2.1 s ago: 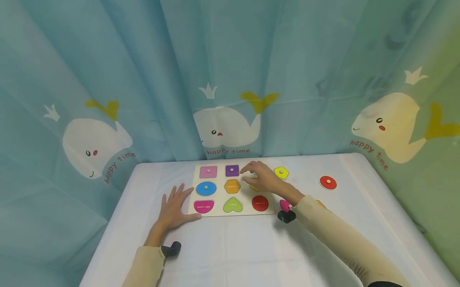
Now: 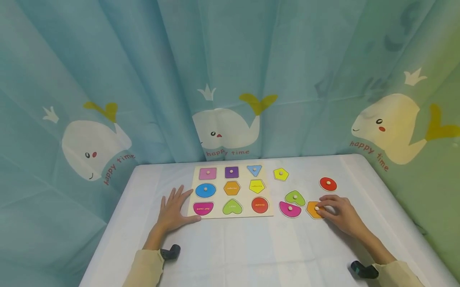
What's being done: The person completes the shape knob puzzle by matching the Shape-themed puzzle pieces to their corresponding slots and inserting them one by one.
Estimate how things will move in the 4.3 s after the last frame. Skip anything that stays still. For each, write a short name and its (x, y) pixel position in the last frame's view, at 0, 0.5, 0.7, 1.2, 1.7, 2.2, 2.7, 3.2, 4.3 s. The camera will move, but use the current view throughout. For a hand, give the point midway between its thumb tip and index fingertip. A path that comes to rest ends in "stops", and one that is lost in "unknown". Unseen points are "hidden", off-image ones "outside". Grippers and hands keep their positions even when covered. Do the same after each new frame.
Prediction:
orange hexagon puzzle piece: (316, 210) (317, 210) (317, 210) (317, 210) (316, 203) (302, 190) (283, 175) (264, 169) (233, 184)
right hand: (318, 211) (317, 210) (317, 210) (317, 211) (317, 203) (303, 191) (284, 176) (265, 169) (234, 184)

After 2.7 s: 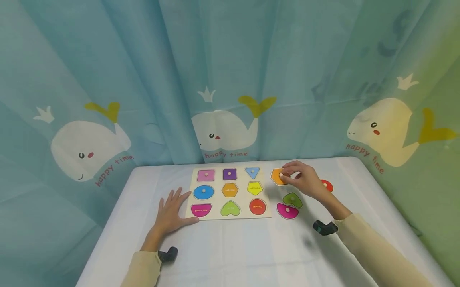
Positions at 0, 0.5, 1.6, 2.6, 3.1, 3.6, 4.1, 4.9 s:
orange hexagon puzzle piece: (280, 176) (262, 171) (231, 185) (230, 190) stops
right hand: (281, 177) (263, 171) (232, 185) (230, 191) (229, 190) (229, 190) (245, 179) (278, 172)

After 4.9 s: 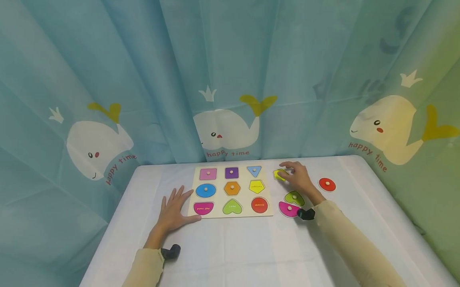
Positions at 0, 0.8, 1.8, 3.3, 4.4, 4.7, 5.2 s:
yellow pentagon puzzle piece: (280, 175) (281, 174) (281, 175) (271, 173) (258, 184) stops
right hand: (280, 170) (282, 175) (282, 175) (272, 174) (259, 184) (257, 186) (256, 187)

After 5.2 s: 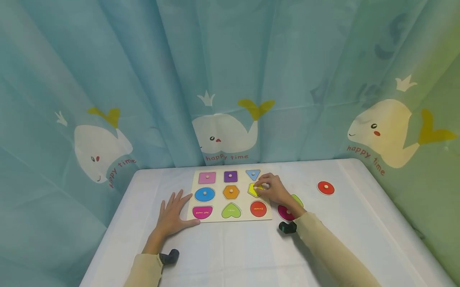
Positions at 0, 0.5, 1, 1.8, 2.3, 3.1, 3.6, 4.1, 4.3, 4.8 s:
right hand: (255, 190) (255, 190) (255, 190) (264, 187) (280, 196) (289, 213) stops

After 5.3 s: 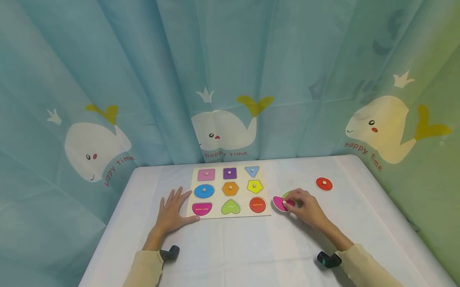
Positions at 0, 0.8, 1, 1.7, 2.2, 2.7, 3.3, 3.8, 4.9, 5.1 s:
magenta semicircle puzzle piece: (283, 204) (257, 193) (249, 192) (218, 194) (203, 202) (202, 207) stops
right hand: (284, 205) (257, 193) (248, 192) (217, 194) (203, 201) (200, 206) (201, 208) (200, 208) (224, 197) (237, 194)

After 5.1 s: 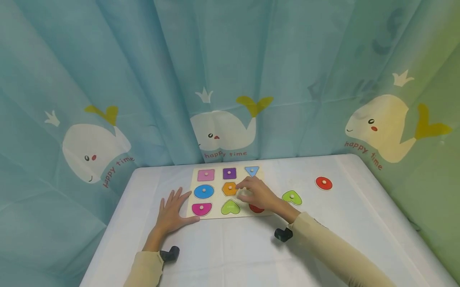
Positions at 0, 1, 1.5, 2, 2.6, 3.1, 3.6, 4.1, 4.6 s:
green heart puzzle piece: (291, 198) (291, 198) (291, 198) (292, 197) (292, 197) (292, 197) (287, 194) (278, 192) (262, 191)
right hand: (237, 194) (292, 190) (295, 194) (292, 198) (293, 198) (292, 198) (288, 196) (278, 193) (262, 192)

